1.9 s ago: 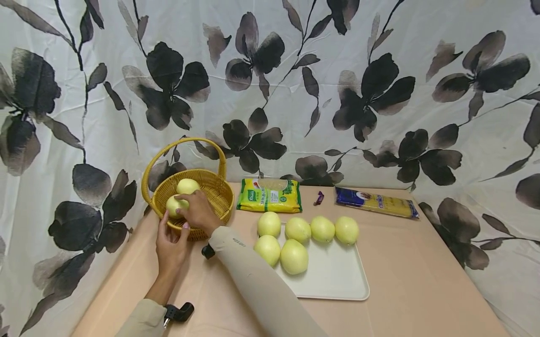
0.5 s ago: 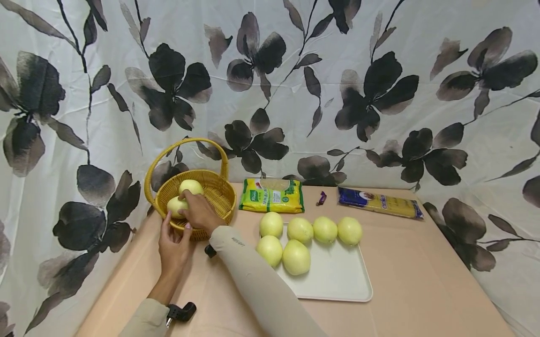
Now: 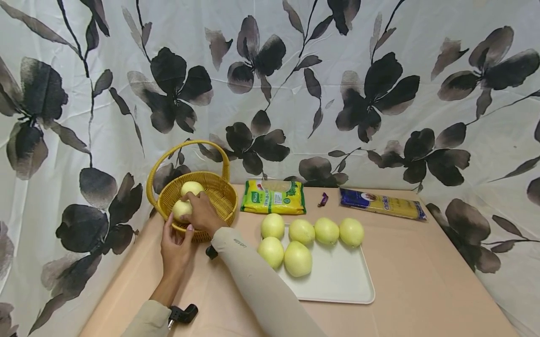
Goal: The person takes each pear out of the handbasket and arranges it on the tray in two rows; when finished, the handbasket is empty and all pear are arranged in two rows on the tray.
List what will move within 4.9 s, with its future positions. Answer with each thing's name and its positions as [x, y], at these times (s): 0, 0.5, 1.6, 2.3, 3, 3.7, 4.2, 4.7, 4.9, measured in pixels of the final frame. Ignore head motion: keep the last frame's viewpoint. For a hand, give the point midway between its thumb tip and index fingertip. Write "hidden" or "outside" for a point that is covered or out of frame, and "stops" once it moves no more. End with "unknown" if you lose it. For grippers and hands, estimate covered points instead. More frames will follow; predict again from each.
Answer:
pale green pear: [183, 211] [185, 214] [190, 197] [205, 187] [232, 194] [268, 209] [296, 216] [319, 230] [323, 236]
right hand: [177, 209] [178, 210] [187, 191] [205, 180] [235, 186] [272, 201] [303, 208] [326, 221] [330, 228]

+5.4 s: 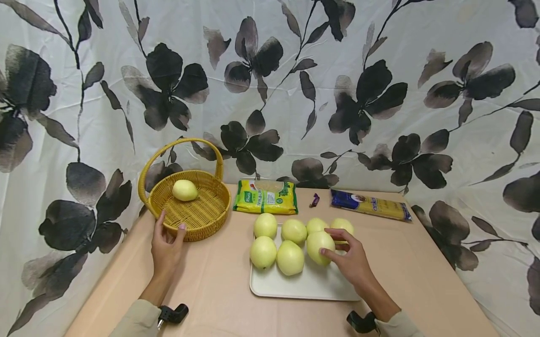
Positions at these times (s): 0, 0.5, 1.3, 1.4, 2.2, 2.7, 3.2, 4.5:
right hand: [322, 241] [323, 249] [319, 252] [320, 251] [306, 220] [268, 203] [234, 194] [185, 179]

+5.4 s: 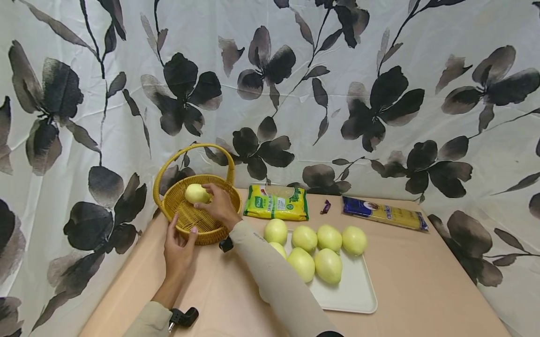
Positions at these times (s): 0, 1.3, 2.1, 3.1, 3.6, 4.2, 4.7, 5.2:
pale green pear: [197, 194] [196, 194] [185, 203] [184, 209] [190, 212] [192, 206] [199, 196] [214, 198]
right hand: [195, 196] [192, 197] [183, 203] [182, 208] [184, 209] [186, 203] [194, 192] [210, 193]

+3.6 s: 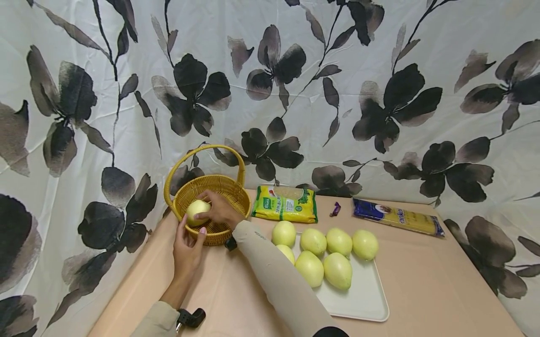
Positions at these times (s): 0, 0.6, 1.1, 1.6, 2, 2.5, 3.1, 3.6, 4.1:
pale green pear: [198, 213] [200, 207] [207, 197] [222, 199] [242, 209] [276, 221] [311, 239] [345, 247] [366, 262]
right hand: [193, 210] [195, 203] [203, 193] [218, 194] [240, 204] [277, 216] [313, 233] [349, 240] [369, 254]

